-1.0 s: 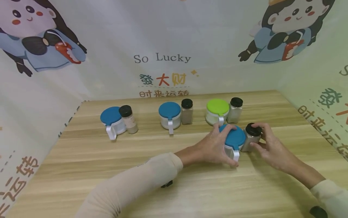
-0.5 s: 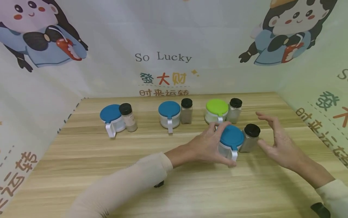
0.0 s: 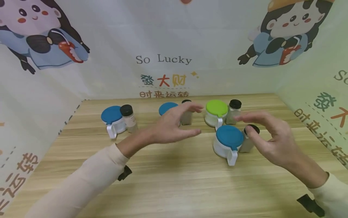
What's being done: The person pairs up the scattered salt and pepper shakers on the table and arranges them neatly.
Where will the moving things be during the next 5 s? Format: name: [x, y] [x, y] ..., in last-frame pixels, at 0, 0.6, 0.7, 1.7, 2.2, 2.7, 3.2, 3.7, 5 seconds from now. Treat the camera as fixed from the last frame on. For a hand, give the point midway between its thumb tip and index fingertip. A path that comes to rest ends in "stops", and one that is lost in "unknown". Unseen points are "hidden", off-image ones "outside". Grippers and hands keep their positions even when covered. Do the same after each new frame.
white seasoning pot with blue lid: [114, 120] [114, 120] [114, 120] [117, 121] [116, 123] [116, 125] [118, 129] [122, 132] [156, 146]
glass shaker with black cap: [129, 119] [129, 119] [129, 119] [128, 118] [132, 122] [134, 124] [140, 121] [141, 125] [176, 144]
left hand: [196, 118] [138, 83] [124, 78] [119, 109] [119, 122] [120, 123] [121, 126] [125, 130] [156, 144]
right hand: [234, 121] [203, 109] [191, 106] [126, 114] [126, 116] [130, 117] [134, 115] [135, 118] [170, 136]

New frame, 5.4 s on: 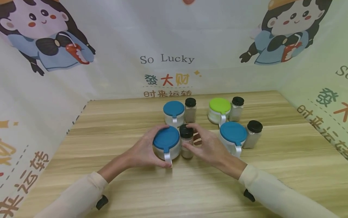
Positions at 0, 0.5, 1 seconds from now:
white seasoning pot with blue lid: [167, 144] [173, 141] [175, 140]
glass shaker with black cap: [187, 141] [192, 137] [193, 135]
left hand: [166, 141] [173, 138] [174, 137]
right hand: [180, 134] [186, 131] [187, 131]

